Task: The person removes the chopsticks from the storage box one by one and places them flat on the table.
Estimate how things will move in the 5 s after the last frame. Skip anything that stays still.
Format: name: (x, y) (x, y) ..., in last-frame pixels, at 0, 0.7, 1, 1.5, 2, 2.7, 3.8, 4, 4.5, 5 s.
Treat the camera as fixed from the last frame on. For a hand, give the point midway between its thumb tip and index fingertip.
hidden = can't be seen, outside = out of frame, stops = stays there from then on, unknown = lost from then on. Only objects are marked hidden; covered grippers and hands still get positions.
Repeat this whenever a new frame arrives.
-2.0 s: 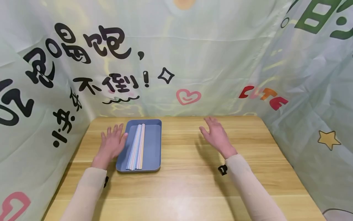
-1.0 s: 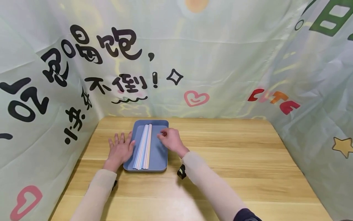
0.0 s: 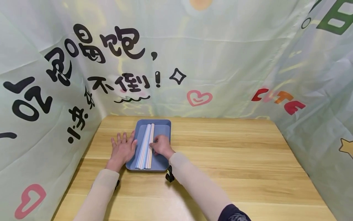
pale yellow chopstick: (152, 145) (152, 145) (152, 146) (153, 146) (154, 146) (154, 146) (172, 141) (176, 143) (180, 147) (180, 147)
right hand: (153, 145) (153, 146) (154, 146) (154, 146) (156, 149) (155, 150) (174, 141) (178, 142) (182, 146) (182, 148)

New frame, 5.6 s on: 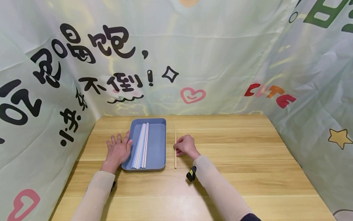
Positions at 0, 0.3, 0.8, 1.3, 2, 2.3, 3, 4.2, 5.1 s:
pale pink chopstick: (146, 145) (146, 145) (146, 145) (146, 145) (146, 145) (146, 145) (147, 146) (148, 144) (167, 140)
right hand: (177, 146) (177, 145) (166, 137) (154, 139) (149, 144) (148, 144) (150, 145) (150, 143) (169, 138)

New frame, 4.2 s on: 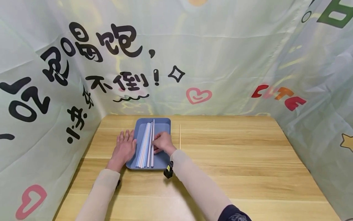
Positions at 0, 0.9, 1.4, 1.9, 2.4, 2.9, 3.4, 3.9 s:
pale pink chopstick: (153, 144) (172, 140) (183, 143) (188, 147) stops
right hand: (155, 143) (174, 138) (185, 142) (189, 144) (190, 145) (189, 145) (177, 136) (160, 137)

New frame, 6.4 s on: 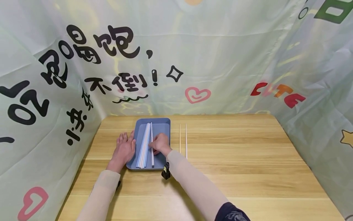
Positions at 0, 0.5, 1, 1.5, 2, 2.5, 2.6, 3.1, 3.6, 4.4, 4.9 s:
pale pink chopstick: (152, 144) (156, 142) (165, 137) (181, 138) (190, 143) (194, 145) stops
right hand: (153, 146) (159, 142) (167, 138) (183, 139) (193, 143) (196, 145) (196, 145) (196, 147) (194, 142) (168, 136) (155, 140)

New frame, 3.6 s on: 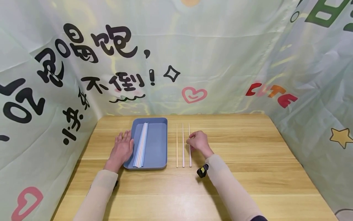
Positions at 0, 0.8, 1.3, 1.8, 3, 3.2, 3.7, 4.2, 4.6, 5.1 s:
blue chopstick: (145, 145) (145, 145) (145, 145) (145, 145) (145, 145) (146, 145) (148, 145) (148, 144) (150, 142) (160, 139)
right hand: (191, 141) (165, 136) (152, 140) (147, 145) (148, 146) (149, 146) (150, 147) (149, 146) (152, 141) (161, 136)

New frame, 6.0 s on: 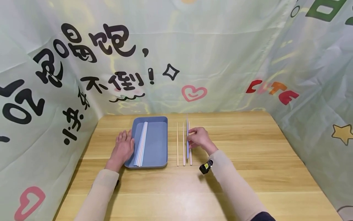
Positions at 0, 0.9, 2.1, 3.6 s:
blue chopstick: (188, 141) (197, 143) stops
right hand: (190, 136) (199, 142) (185, 132) (153, 138)

